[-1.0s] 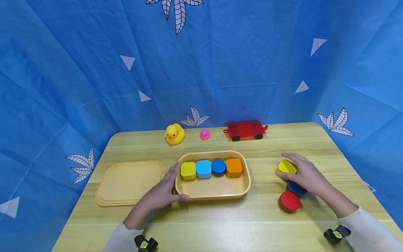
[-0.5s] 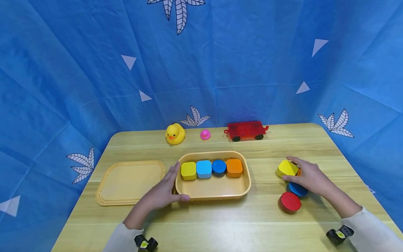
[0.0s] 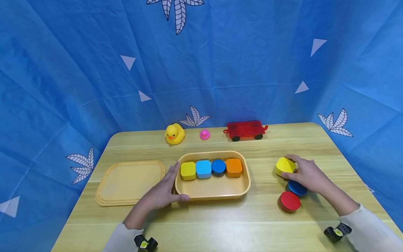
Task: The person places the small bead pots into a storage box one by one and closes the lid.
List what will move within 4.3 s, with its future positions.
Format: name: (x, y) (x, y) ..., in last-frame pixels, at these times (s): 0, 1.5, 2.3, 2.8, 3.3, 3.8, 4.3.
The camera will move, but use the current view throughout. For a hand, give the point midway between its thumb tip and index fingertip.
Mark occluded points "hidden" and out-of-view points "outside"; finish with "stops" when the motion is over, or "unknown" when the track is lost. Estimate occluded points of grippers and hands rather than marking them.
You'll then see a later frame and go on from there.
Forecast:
yellow square bead pot: (285, 167) (213, 174) (191, 181) (191, 183) stops
right hand: (283, 165) (212, 173) (191, 180) (190, 183) (190, 184) (190, 182) (197, 177)

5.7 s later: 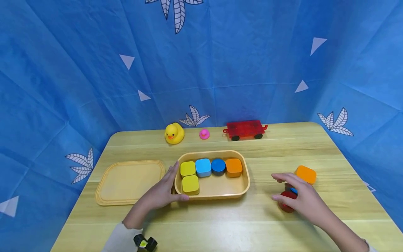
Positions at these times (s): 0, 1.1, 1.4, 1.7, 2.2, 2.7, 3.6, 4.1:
red round bead pot: (287, 201) (289, 201) (289, 201) (287, 198) (274, 191) (254, 178) (214, 180) (207, 184)
right hand: (271, 184) (286, 198) (285, 199) (282, 197) (270, 190) (251, 178) (212, 180) (206, 183)

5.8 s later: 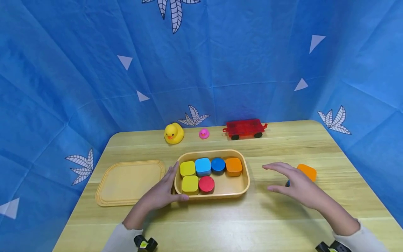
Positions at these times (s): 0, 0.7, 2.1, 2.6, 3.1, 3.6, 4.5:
blue round bead pot: (288, 184) (288, 184) (282, 181) (263, 177) (243, 175) (229, 177) (222, 182)
right hand: (265, 176) (294, 182) (279, 181) (261, 176) (242, 174) (228, 177) (222, 182)

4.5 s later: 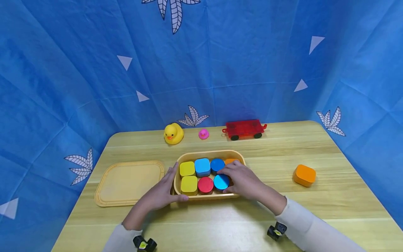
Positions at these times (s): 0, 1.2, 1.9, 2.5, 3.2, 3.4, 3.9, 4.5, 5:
orange square bead pot: (304, 176) (304, 176) (304, 176) (304, 176) (294, 174) (284, 173) (258, 168) (237, 173) (237, 178)
right hand: (222, 183) (233, 174) (269, 169) (298, 169) (292, 172) (281, 170) (256, 165) (237, 172) (236, 177)

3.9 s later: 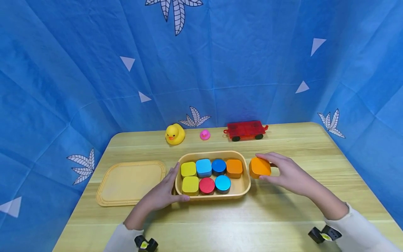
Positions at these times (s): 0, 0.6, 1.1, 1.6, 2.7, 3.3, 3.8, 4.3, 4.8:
orange square bead pot: (260, 168) (240, 174) (239, 178) (238, 179) (238, 183) stops
right hand: (257, 166) (239, 172) (237, 178) (235, 180) (235, 181) (235, 178) (230, 174) (206, 175) (180, 176)

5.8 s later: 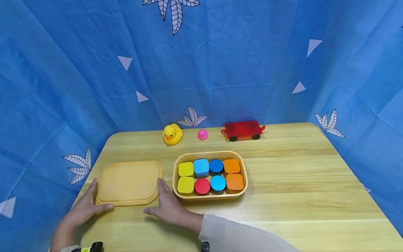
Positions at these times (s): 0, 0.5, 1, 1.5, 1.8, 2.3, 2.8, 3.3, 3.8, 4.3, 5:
pale yellow storage box lid: (129, 183) (128, 183) (127, 184) (126, 175) (138, 168) (170, 161) (193, 157) (199, 148) (206, 161) (208, 170) (208, 173)
left hand: (106, 189) (106, 189) (101, 187) (95, 181) (108, 174) (133, 165) (154, 158) (160, 146) (173, 154) (177, 160) (178, 165)
right hand: (154, 192) (154, 191) (154, 191) (155, 183) (168, 177) (203, 166) (230, 159) (242, 146) (240, 151) (242, 157) (241, 160)

